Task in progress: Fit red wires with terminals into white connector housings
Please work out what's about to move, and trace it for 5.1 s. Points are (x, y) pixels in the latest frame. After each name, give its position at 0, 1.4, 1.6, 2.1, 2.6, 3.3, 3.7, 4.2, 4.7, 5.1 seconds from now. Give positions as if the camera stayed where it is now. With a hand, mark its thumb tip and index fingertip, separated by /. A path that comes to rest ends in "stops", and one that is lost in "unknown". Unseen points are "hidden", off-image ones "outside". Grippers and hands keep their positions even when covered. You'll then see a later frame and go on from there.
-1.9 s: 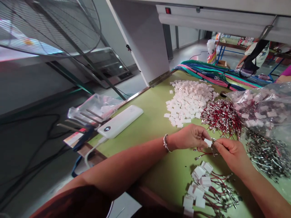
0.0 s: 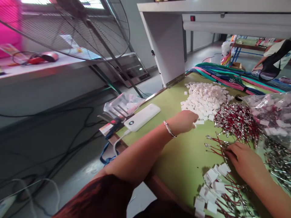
white connector housing: (195, 124) (219, 138) (221, 140) (224, 145) (227, 147) hidden hidden hidden hidden hidden
red wire with terminals: hidden (227, 148) (226, 149) (231, 151) (234, 149) hidden hidden hidden hidden hidden
white connector housing: hidden hidden hidden hidden hidden (200, 135) (202, 134) (207, 130) (220, 138) (221, 143)
left hand: (193, 127)/(193, 124) (222, 137)/(223, 135) (223, 139)/(223, 138) (225, 147)/(225, 144) (226, 147)/(228, 135) (206, 126)/(201, 127) (201, 139)/(202, 135) (204, 130)/(211, 132) (221, 141)/(221, 139) (220, 146)/(224, 144)
right hand: (229, 151)/(227, 153) (228, 149)/(229, 157) (227, 149)/(231, 160) (228, 150)/(232, 159) (228, 152)/(238, 166) (224, 149)/(223, 151) (228, 149)/(227, 150) (230, 144)/(231, 152) (228, 148)/(231, 156) (226, 152)/(232, 161)

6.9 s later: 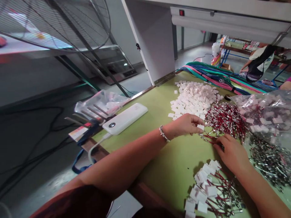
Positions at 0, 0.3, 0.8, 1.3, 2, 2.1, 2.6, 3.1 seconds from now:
white connector housing: (201, 127) (202, 130) (209, 137) (208, 138) (209, 146) (210, 146) hidden hidden
red wire with terminals: hidden (210, 139) (214, 141) (214, 142) (214, 149) (215, 149) hidden hidden
left hand: (204, 133)/(205, 128) (205, 137)/(209, 133) (211, 140)/(212, 136) (210, 143)/(212, 140) (211, 150)/(212, 146) (211, 150)/(212, 147) (212, 161)/(208, 162) (197, 124)/(196, 126)
right hand: (217, 144)/(217, 145) (212, 143)/(211, 145) (217, 143)/(214, 143) (216, 144)/(212, 146) (212, 148)/(214, 155) (213, 149)/(215, 156) (217, 143)/(218, 147) (215, 140)/(214, 141)

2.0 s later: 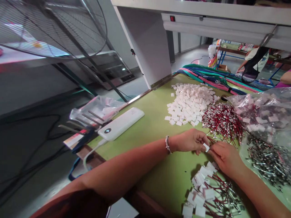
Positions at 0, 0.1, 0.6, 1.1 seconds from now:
left hand: (208, 151)/(208, 148) (208, 152)/(209, 149) (208, 163)/(204, 164) (193, 126)/(193, 128)
right hand: (209, 150)/(212, 156) (209, 150)/(212, 158) (214, 144)/(215, 148) (213, 142)/(211, 143)

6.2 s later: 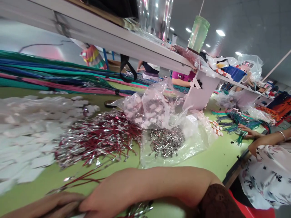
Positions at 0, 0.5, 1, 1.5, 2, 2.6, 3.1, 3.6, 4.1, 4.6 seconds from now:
red wire with terminals: hidden hidden hidden outside (95, 209) stops
white connector housing: hidden hidden hidden hidden hidden (39, 172) (31, 184) (53, 190) (63, 195) outside
red wire with terminals: hidden hidden hidden hidden hidden (101, 167) (84, 177) (70, 193) (75, 193) outside
right hand: outside outside outside (106, 170)/(106, 178) (94, 175)/(99, 177) (104, 168)/(105, 169) (88, 176)/(97, 182) (68, 197)/(86, 201) (60, 202)/(89, 198) outside/(106, 214)

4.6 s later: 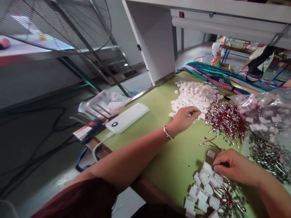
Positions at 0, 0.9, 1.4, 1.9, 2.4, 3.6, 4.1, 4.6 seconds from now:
white connector housing: (207, 167) (210, 160) (210, 160) (210, 160) (210, 160) hidden hidden hidden
white connector housing: hidden hidden (203, 122) (210, 135) (210, 134) hidden hidden hidden
left hand: (199, 114)/(201, 116) (197, 125)/(196, 124) (202, 123)/(206, 123) (211, 134)/(212, 135) (211, 133)/(213, 134) unknown
right hand: (215, 164)/(226, 172) (220, 143)/(219, 147) (221, 142)/(216, 144) (221, 143)/(220, 147) (219, 144)/(219, 149) (217, 143)/(213, 145) (212, 154)/(215, 155) (218, 152)/(217, 150)

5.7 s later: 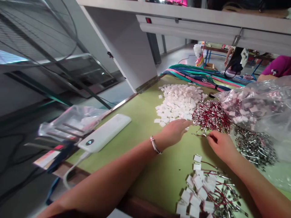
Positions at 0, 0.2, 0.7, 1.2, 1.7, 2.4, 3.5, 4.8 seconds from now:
white connector housing: (187, 128) (192, 131) (195, 136) (198, 137) (199, 139) (198, 142) (189, 159) (189, 159)
red wire with terminals: (205, 136) (204, 136) (203, 139) (204, 140) (207, 141) (204, 141) (202, 164) (202, 164)
white connector housing: hidden hidden hidden hidden hidden hidden (190, 130) (196, 136)
left hand: (185, 130)/(190, 129) (196, 134)/(196, 132) (198, 132)/(199, 131) (199, 136)/(199, 135) (201, 138)/(199, 137) (204, 142)/(200, 143) (192, 133)/(194, 129) (199, 136)/(196, 135)
right hand: (209, 138)/(207, 141) (207, 138)/(207, 143) (203, 142)/(206, 150) (203, 142)/(208, 151) (202, 143)/(207, 150) (200, 145)/(204, 152) (205, 141)/(205, 144) (207, 142)/(209, 150)

